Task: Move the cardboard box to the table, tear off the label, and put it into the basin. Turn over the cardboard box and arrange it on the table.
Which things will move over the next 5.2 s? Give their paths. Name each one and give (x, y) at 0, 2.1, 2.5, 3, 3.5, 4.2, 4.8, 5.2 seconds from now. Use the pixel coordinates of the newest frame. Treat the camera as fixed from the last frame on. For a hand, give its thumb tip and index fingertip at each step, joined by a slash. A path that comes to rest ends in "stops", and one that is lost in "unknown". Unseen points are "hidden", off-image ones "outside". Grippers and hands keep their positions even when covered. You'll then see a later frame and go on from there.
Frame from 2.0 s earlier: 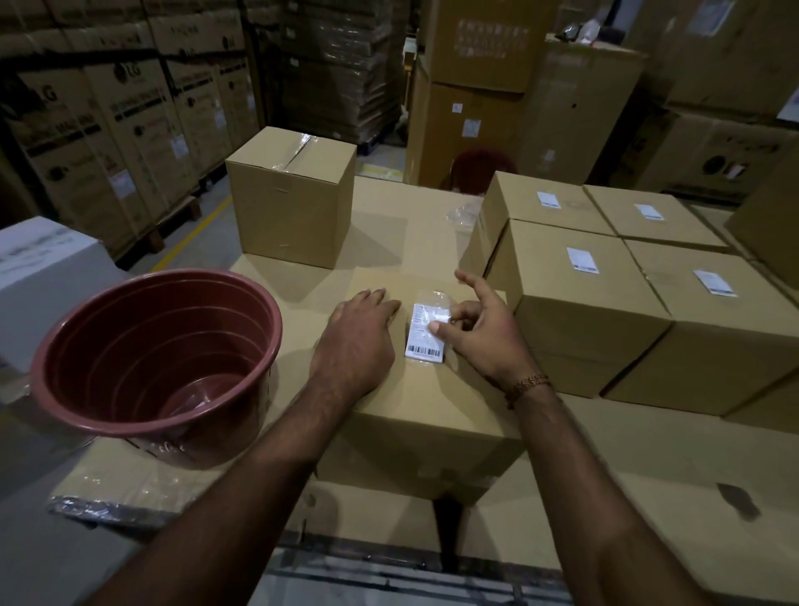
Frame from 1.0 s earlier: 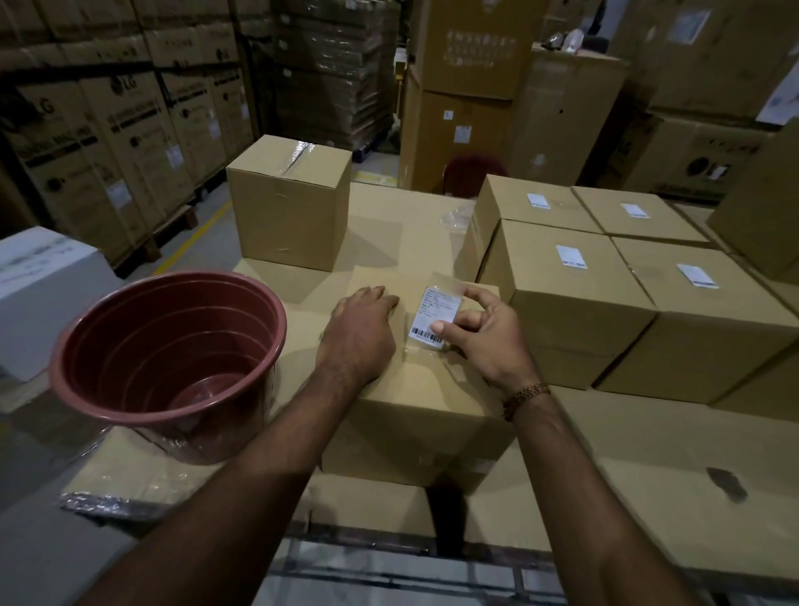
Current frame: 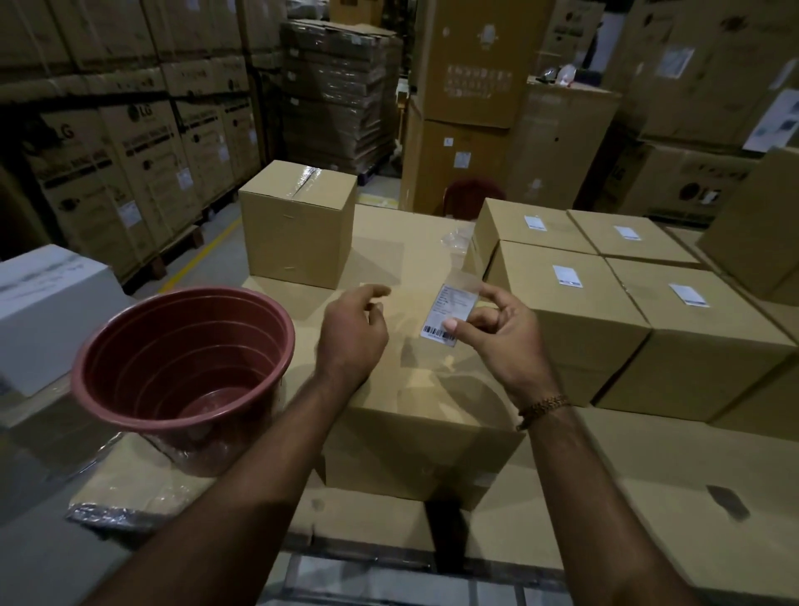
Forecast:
brown taped cardboard box: (422, 394) (422, 394) (422, 394) (422, 394) (422, 394) (422, 382) (413, 359) (407, 356)
white barcode label: (448, 314) (195, 415) (205, 415) stops
left hand: (376, 305)/(388, 288) (116, 283)/(128, 265) (132, 272)/(146, 254) (238, 290)/(248, 266) (356, 409)/(351, 334) (363, 393)/(338, 330) (402, 421)/(383, 319) (390, 401)/(381, 306)
right hand: (448, 325)/(468, 289) (232, 384)/(230, 379) (183, 377)/(203, 359) (255, 336)/(274, 300) (414, 425)/(462, 352) (439, 422)/(499, 364) (394, 385)/(459, 315) (426, 401)/(502, 365)

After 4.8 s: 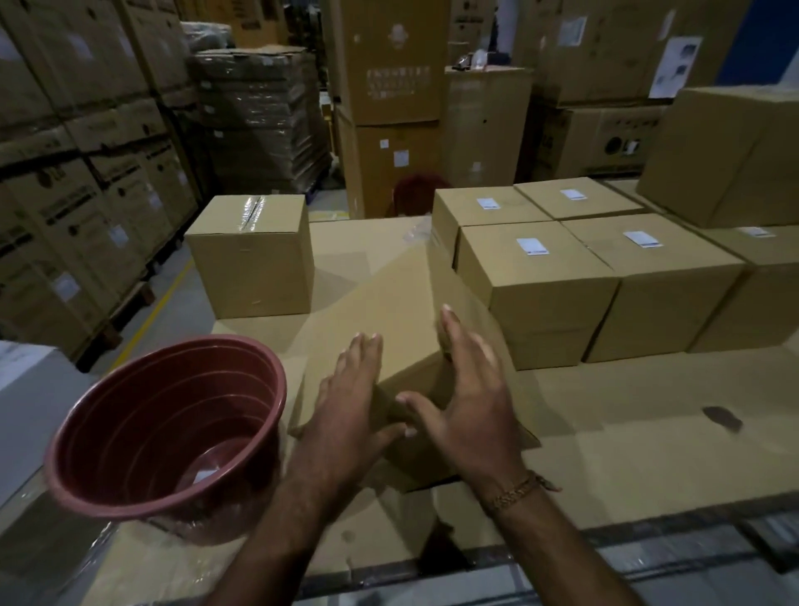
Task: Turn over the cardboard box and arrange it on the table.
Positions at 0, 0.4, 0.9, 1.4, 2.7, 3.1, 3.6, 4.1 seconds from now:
brown taped cardboard box: (409, 362) (402, 362) (406, 355) (406, 343) (315, 309) (279, 299) (234, 292) (214, 289)
left hand: (415, 428)/(372, 331) (399, 410)/(367, 318) (394, 390)/(362, 308) (358, 382)/(324, 286) (140, 299)/(157, 280) (150, 295)/(152, 295) (171, 279)/(174, 290) (157, 289)/(155, 289)
right hand: (400, 394)/(447, 308) (435, 401)/(497, 346) (439, 393)/(477, 342) (413, 383)/(435, 338) (337, 304)/(338, 290) (305, 293)/(301, 282) (268, 285)/(258, 277) (249, 287)/(237, 278)

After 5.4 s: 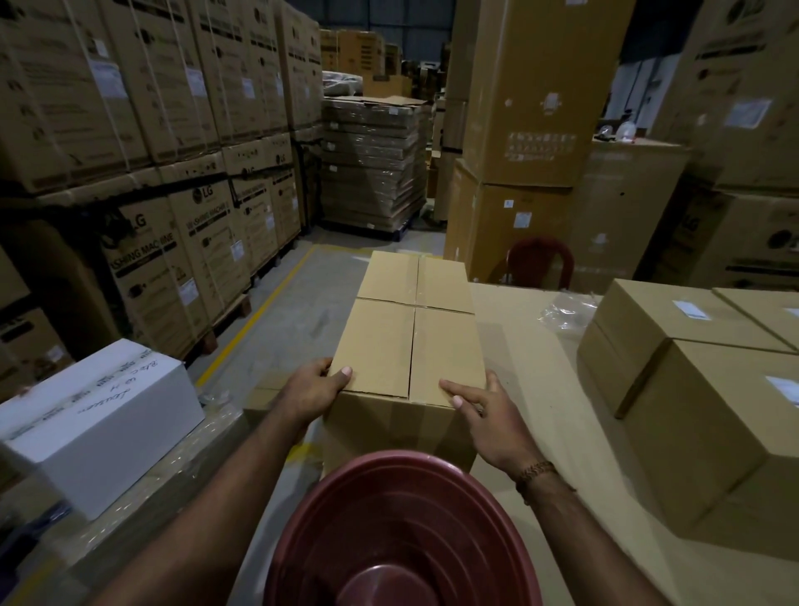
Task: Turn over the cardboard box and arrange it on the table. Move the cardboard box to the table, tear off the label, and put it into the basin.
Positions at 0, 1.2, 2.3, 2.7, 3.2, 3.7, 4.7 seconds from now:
left hand: (347, 368)/(344, 364) (493, 359)/(480, 309) outside outside outside outside outside
right hand: (456, 397)/(442, 379) (565, 416)/(562, 394) outside outside outside outside outside

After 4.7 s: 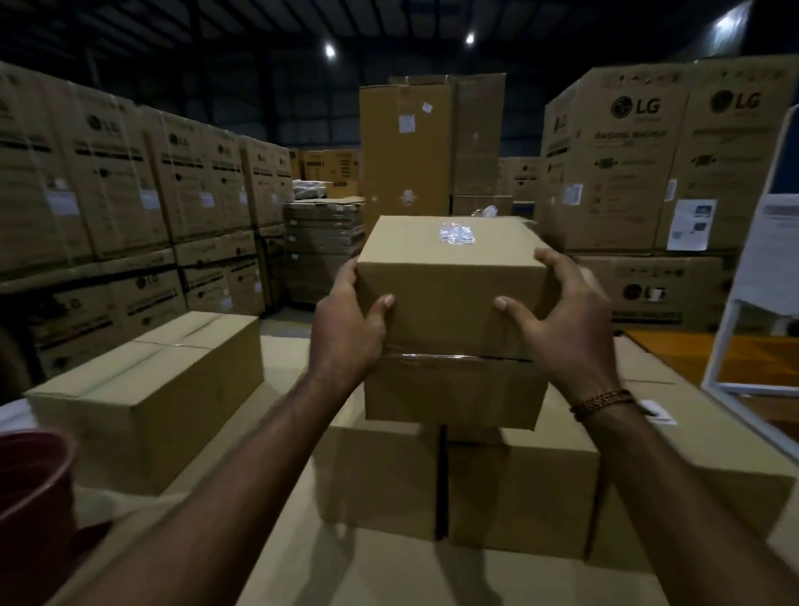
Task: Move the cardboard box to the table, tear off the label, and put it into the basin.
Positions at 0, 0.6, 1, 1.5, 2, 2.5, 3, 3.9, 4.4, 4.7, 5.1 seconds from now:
brown taped cardboard box: (454, 319) (256, 369) (197, 420) (172, 507) (181, 528) (166, 531) stops
white barcode label: (457, 234) (213, 294) (146, 347) (134, 434) (159, 476) stops
left hand: (387, 293)/(362, 253) (112, 375)/(91, 338) (22, 432)/(8, 389) outside outside/(7, 534) (68, 467)/(80, 448) (137, 455)/(163, 436) stops
right hand: (504, 296)/(543, 245) (240, 355)/(276, 303) (145, 416)/(190, 369) (117, 521)/(163, 470) (125, 595)/(178, 538) (143, 473)/(159, 455) (197, 448)/(198, 428) (190, 439)/(181, 432) (192, 441)/(183, 441) stops

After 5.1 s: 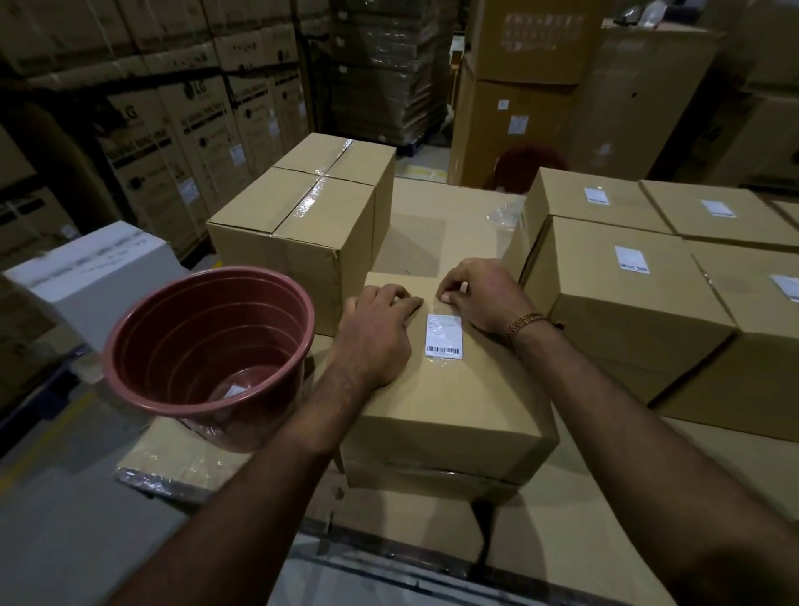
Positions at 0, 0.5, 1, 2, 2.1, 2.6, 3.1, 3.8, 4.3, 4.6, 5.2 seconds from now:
white barcode label: (443, 336) (444, 337) (443, 336) (445, 333) (445, 332) (447, 331) (446, 331) (450, 330) (455, 329) (456, 327) (463, 310)
right hand: (449, 296)/(442, 297) (453, 295)/(448, 302) (455, 292)/(452, 299) (469, 289)/(465, 298) (469, 287)/(466, 297) (456, 299)/(461, 276) (447, 343)/(486, 271) (443, 360)/(468, 275) (452, 361)/(458, 300) (453, 360)/(460, 302) (447, 350)/(466, 307)

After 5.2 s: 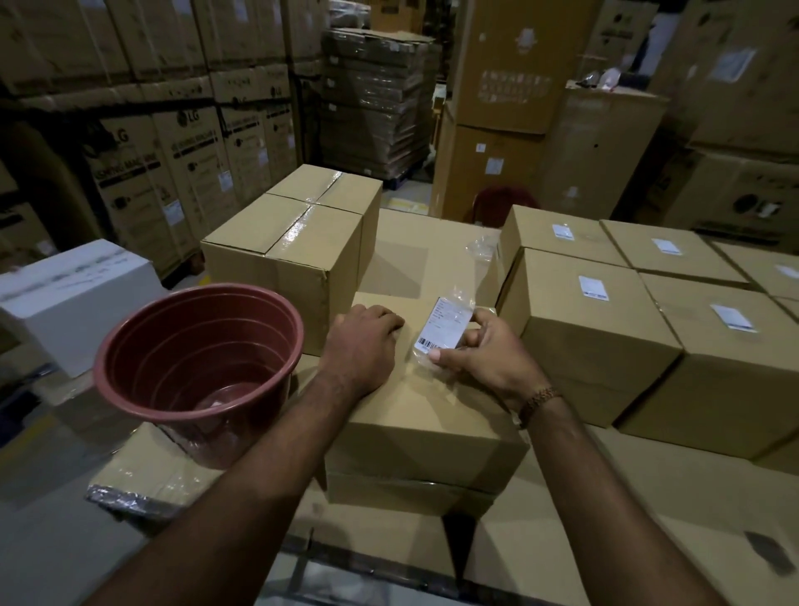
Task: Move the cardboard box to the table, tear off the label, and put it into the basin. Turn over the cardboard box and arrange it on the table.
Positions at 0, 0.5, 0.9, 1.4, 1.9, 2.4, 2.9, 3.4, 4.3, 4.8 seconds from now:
brown taped cardboard box: (422, 405) (422, 405) (422, 405) (422, 405) (422, 405) (422, 405) (422, 405) (422, 405) (419, 352) (419, 341)
white barcode label: (443, 326) (383, 323) (283, 322) (209, 360) (224, 412) stops
left hand: (393, 328)/(400, 317) (301, 294)/(301, 277) (171, 279)/(166, 259) (93, 292)/(84, 268) (92, 295)/(96, 271) (106, 294)/(107, 265) (131, 282)/(128, 243) (282, 319)/(286, 277) (373, 372)/(381, 308) (376, 299)/(352, 246)
right hand: (428, 362)/(445, 324) (382, 344)/(399, 330) (289, 336)/(301, 329) (212, 350)/(217, 348) (220, 390)/(237, 380) (233, 394)/(245, 388) (186, 367)/(197, 351) (314, 332)/(323, 307) (432, 375)/(445, 318) (438, 307)/(451, 278)

